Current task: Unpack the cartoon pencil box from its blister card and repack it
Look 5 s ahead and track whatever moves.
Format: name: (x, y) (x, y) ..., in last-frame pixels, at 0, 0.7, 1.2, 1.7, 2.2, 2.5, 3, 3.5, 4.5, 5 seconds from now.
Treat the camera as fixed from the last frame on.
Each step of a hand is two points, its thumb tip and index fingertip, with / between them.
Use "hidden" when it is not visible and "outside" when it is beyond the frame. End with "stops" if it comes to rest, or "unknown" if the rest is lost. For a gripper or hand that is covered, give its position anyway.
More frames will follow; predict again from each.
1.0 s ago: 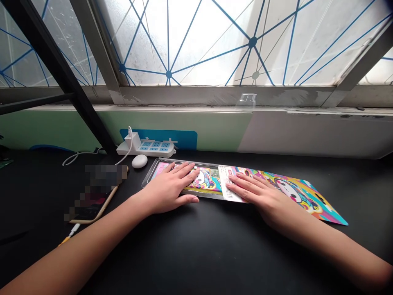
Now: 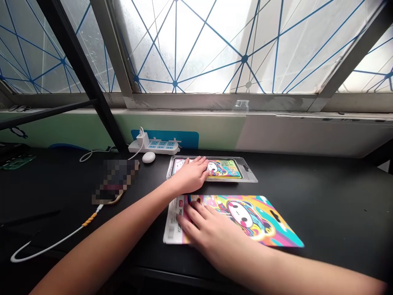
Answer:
colorful cartoon backing card: (228, 220) (213, 206) stops
clear plastic blister tray: (212, 170) (211, 166) (206, 168) stops
green cartoon pencil box: (207, 168) (206, 166) (206, 168) (206, 165) (217, 192) (217, 206) (218, 202) (215, 198) (217, 202) (222, 195)
left hand: (208, 172)/(210, 162) (206, 172)/(209, 164) (202, 168)/(201, 160) (194, 165)/(187, 155) (183, 191)/(187, 187) (178, 215)/(183, 204) (178, 229)/(182, 190) (177, 219)/(182, 182) (180, 214)/(175, 168) (181, 192)/(183, 193)
right hand: (190, 241)/(177, 217) (207, 175)/(206, 179) (218, 174)/(218, 163) (217, 173)/(222, 159) (251, 199)/(238, 189) (253, 224)/(236, 215) (251, 222)/(241, 196) (245, 216)/(234, 193) (254, 180)/(252, 189) (252, 201)/(246, 193)

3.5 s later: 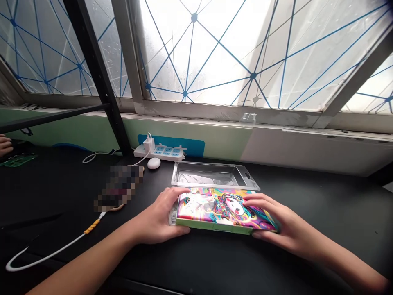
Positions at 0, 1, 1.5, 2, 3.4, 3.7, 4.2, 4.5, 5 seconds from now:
green cartoon pencil box: (224, 211) (226, 216) (232, 208) (227, 209) (213, 210) (221, 211) (221, 210) (218, 210) (229, 187)
left hand: (185, 231)/(190, 192) (188, 226)/(183, 176) (191, 202)/(191, 203) (194, 216)/(190, 194) (183, 230)/(187, 193) (180, 225)/(183, 191) (178, 203)/(185, 192) (181, 214)/(181, 182) (201, 197)/(192, 162)
right hand: (255, 232)/(243, 207) (264, 195)/(261, 203) (262, 216)/(254, 207) unknown

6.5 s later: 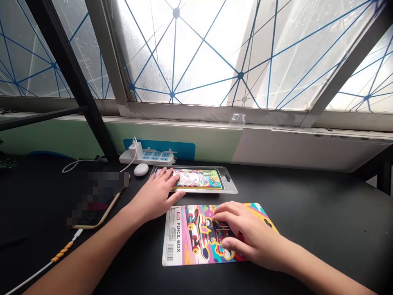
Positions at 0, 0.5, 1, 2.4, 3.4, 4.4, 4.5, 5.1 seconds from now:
colorful cartoon backing card: (221, 233) (229, 250) (263, 216) (279, 216) (272, 221) (228, 216) (225, 216) (222, 202)
clear plastic blister tray: (193, 180) (190, 183) (192, 196) (198, 202) (207, 212) hidden hidden hidden
green cartoon pencil box: (188, 179) (186, 181) (187, 195) (193, 200) (209, 212) hidden hidden hidden
left hand: (183, 190)/(181, 176) (187, 185)/(188, 178) (189, 197)/(191, 188) (191, 204)/(193, 191) (161, 172)/(174, 165) (175, 188)/(175, 171) (177, 185)/(175, 172) (182, 177)/(177, 181)
right hand: (218, 243)/(210, 218) (224, 215)/(236, 213) (245, 193)/(249, 199) (255, 192)/(262, 199) (243, 200)/(239, 189) (241, 196)/(238, 193) (238, 196)/(237, 197) (249, 193)/(257, 191)

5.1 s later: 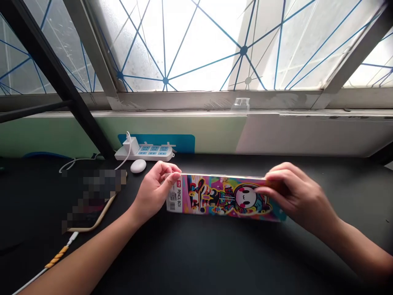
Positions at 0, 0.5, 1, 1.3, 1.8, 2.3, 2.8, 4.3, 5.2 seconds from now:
colorful cartoon backing card: (226, 197) (212, 212) (216, 209) (217, 184) (217, 179) (217, 178) (216, 190) (222, 191) (265, 194)
clear plastic blister tray: hidden (212, 194) (216, 194) (216, 186) (218, 184) (219, 189) hidden (211, 198) (186, 192)
green cartoon pencil box: hidden (209, 191) (212, 191) (213, 184) (211, 184) (217, 188) hidden hidden (183, 187)
left hand: (179, 173)/(175, 177) (186, 194)/(180, 188) (185, 208)/(192, 180) (186, 197)/(195, 176) (174, 169)/(168, 154) (186, 195)/(185, 182) (188, 202)/(188, 194) (170, 174)/(170, 169) (206, 192)/(205, 175)
right hand: (256, 187)/(265, 184) (248, 206)/(237, 195) (243, 200)/(238, 175) (244, 191)/(247, 162) (247, 194)/(252, 161) (255, 190)/(249, 179) (239, 207)/(226, 189) (184, 219)/(172, 183) (236, 199)/(218, 186)

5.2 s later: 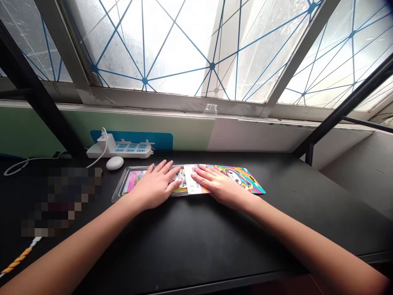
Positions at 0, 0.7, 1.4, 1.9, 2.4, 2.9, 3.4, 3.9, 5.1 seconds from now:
colorful cartoon backing card: (224, 179) (198, 226) (180, 203) (174, 206) stops
clear plastic blister tray: (163, 182) (181, 172) (168, 172) (164, 172) stops
green cartoon pencil box: (161, 179) (178, 170) (167, 172) (169, 170) (165, 169) (173, 212) (181, 211) (183, 217) (181, 207)
left hand: (181, 181)/(181, 168) (190, 171)/(190, 162) (174, 173)/(173, 165) (155, 175)/(155, 163) (151, 174)/(147, 158) (130, 219)/(143, 210) (136, 245)/(142, 201) (136, 247)/(137, 189) (142, 220)/(141, 190)
right hand: (205, 186)/(191, 177) (161, 262)/(151, 229) (144, 213)/(142, 204) (178, 177)/(177, 165) (177, 177)/(176, 162) (210, 219)/(191, 213) (207, 224)/(200, 202) unknown

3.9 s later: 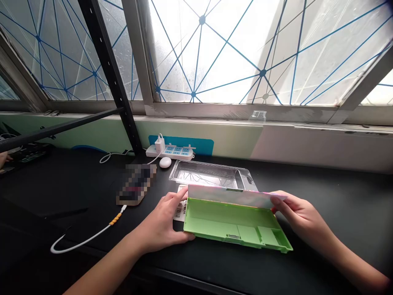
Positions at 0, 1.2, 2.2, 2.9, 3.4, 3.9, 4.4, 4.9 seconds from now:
green cartoon pencil box: (233, 221) (228, 211) (228, 208) (229, 211) (229, 209) (230, 210) (213, 171) (216, 176)
left hand: (189, 236)/(189, 186) (194, 214)/(190, 188) (195, 222)/(190, 184) (190, 211)/(188, 188) (182, 200)/(188, 188) (196, 224)/(188, 179) (194, 169)/(183, 154) (196, 178)/(190, 164)

